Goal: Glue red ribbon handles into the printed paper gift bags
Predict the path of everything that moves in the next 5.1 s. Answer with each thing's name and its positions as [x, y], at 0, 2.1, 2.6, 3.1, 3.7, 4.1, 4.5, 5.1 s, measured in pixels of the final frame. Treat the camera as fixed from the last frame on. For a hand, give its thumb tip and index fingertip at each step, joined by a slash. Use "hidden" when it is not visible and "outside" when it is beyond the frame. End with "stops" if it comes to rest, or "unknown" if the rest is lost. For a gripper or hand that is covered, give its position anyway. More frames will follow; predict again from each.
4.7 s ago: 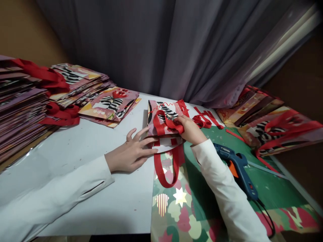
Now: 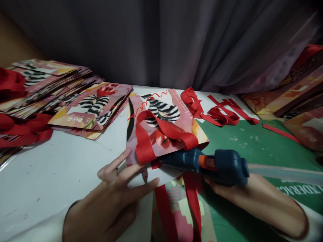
pink zebra-print gift bag with red ribbon handles: hidden [140, 132] [139, 135] [147, 133] [162, 129] [161, 128] [162, 128] [158, 129]
blue hot glue gun: [215, 165] [226, 156] [226, 157] [210, 159] [193, 161] [192, 160] [203, 160] [220, 158]
right hand: [214, 181]/[205, 175] [236, 181]/[238, 197] [233, 182]/[231, 199] unknown

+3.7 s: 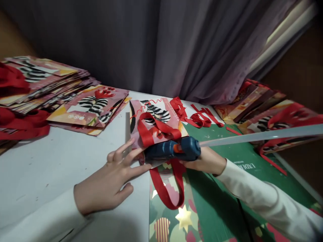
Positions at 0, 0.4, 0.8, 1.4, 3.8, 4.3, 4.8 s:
pink zebra-print gift bag with red ribbon handles: [157, 126] [159, 126] [158, 126] [149, 128] [125, 137] [133, 131] [136, 132]
blue hot glue gun: [179, 149] [179, 148] [186, 148] [194, 147] hidden [189, 153] [238, 161]
left hand: [127, 179]/[154, 167] [127, 178]/[155, 166] [128, 178]/[154, 166] [131, 180]/[153, 167] [139, 183]/[151, 169] [136, 182]/[151, 169] [134, 181]/[150, 170]
right hand: [182, 163]/[178, 153] [183, 161]/[179, 153] [188, 160]/[184, 153] [196, 160]/[193, 154] unknown

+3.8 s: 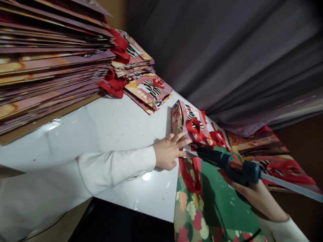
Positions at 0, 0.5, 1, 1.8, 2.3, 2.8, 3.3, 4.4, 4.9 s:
pink zebra-print gift bag with red ribbon handles: [191, 127] [198, 126] [199, 128] [203, 129] stops
blue hot glue gun: hidden [219, 157] [252, 176] [247, 193] [241, 190] stops
left hand: [175, 161]/[185, 156] [173, 159]/[184, 156] [172, 158]/[183, 156] [173, 156]/[184, 156] [172, 154]/[184, 155] [172, 154]/[184, 155] [171, 154]/[185, 155] [181, 144]/[183, 145] [198, 167]/[200, 161]

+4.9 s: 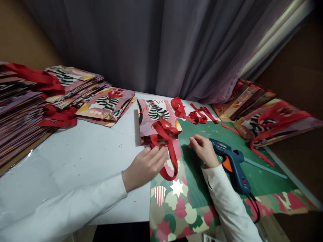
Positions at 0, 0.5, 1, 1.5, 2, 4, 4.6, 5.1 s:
left hand: [163, 158]/[166, 151] [165, 149]/[169, 138] [177, 158]/[176, 156] [158, 108]/[152, 107] [145, 107]/[142, 106] outside/[285, 199] [168, 128]/[164, 126] [163, 114]/[161, 115]
right hand: [189, 138]/[191, 144] [198, 143]/[193, 141] [195, 150]/[194, 153] [200, 148]/[195, 152] [176, 150]/[167, 142] [244, 168]/[218, 160] [192, 150]/[186, 154] [171, 147]/[165, 146]

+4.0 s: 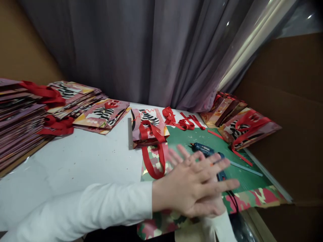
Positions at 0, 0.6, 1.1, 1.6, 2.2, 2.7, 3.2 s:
left hand: [219, 217]/[231, 179] [157, 135]/[154, 133] [151, 122]/[151, 124] [150, 152]/[151, 145] [146, 146]/[147, 145] [137, 146]/[140, 147] [135, 148]/[141, 146]
right hand: [211, 162]/[194, 158] [174, 151]/[170, 155] [159, 151]/[154, 150] [155, 150]/[151, 145] [156, 146]/[153, 143] [161, 145]/[159, 147] [163, 144]/[160, 144]

